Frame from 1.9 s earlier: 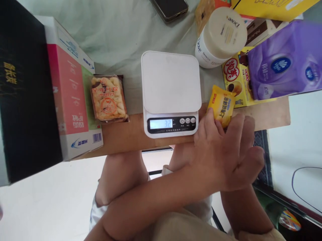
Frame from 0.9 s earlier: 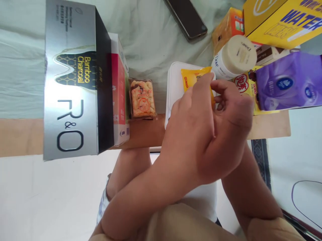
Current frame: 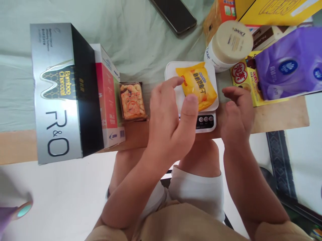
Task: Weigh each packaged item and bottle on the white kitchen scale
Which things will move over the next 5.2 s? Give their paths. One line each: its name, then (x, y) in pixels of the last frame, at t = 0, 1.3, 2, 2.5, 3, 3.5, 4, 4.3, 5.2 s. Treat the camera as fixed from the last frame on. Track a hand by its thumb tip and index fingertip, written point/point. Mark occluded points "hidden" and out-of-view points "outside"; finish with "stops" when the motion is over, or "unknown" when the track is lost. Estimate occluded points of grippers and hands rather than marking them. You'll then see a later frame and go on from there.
small yellow soap packet: (198, 86) (142, 86) (156, 97) (155, 101) (155, 95) (155, 98) (151, 94) stops
left hand: (192, 94)/(192, 80) (107, 79)/(125, 89) (90, 75)/(110, 91) (100, 81)/(118, 91) (87, 75)/(117, 86) unknown
right hand: (225, 106)/(223, 90) (158, 97)/(157, 99) (158, 111)/(157, 100) (161, 116)/(160, 113) (156, 109)/(158, 108) (153, 109)/(145, 94) (200, 135)/(219, 105) (196, 127)/(211, 102) (208, 61)/(232, 36)

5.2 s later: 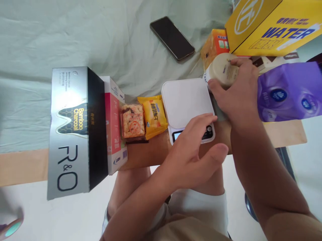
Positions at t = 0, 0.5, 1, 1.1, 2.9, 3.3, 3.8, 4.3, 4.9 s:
cream Dove jar: (222, 72) (237, 73) (197, 106) (196, 102) hidden hidden outside (43, 89) (29, 89)
left hand: (227, 144)/(221, 121) (229, 138)/(225, 121) (171, 131)/(180, 96) (170, 132)/(180, 94) unknown
right hand: (207, 84)/(228, 64) (217, 83)/(246, 61) (180, 120)/(199, 85) (182, 119)/(201, 77) unknown

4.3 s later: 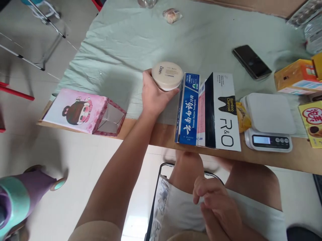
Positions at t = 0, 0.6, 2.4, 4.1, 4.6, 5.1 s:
purple tissue pack: outside outside outside hidden (142, 112) (157, 122)
left hand: (177, 93)/(155, 73) outside/(265, 176) outside unknown
right hand: (203, 201)/(201, 210) (270, 225)/(299, 235) outside unknown

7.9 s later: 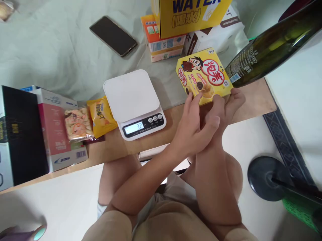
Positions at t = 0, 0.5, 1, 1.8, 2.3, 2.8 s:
yellow cream puff box: (204, 76) (200, 74) (125, 93) (122, 92) (122, 92) (119, 91)
left hand: (218, 118)/(204, 95) (234, 145)/(208, 102) (98, 115)/(113, 111) (57, 135)/(88, 114) unknown
right hand: (214, 100)/(231, 93) (214, 104)/(222, 86) (154, 110)/(160, 93) (173, 78)/(168, 71) (167, 84)/(165, 79) (161, 87)/(161, 88)

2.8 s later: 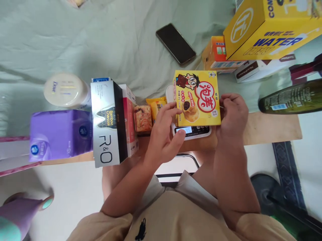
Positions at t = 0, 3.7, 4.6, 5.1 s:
yellow cream puff box: (197, 98) (108, 60) stops
dark green pump bottle: (292, 98) (292, 98) (292, 98) (316, 77)
right hand: (224, 100)/(222, 100) (81, 70)/(64, 65) outside outside

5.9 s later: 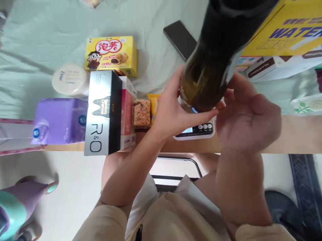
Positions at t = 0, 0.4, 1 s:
dark green pump bottle: (219, 54) (237, 58) (242, 59)
left hand: (226, 113)/(201, 71) (218, 130)/(201, 64) (168, 137)/(174, 79)
right hand: (252, 95)/(222, 71) (280, 89)/(236, 82) (290, 97)/(247, 101)

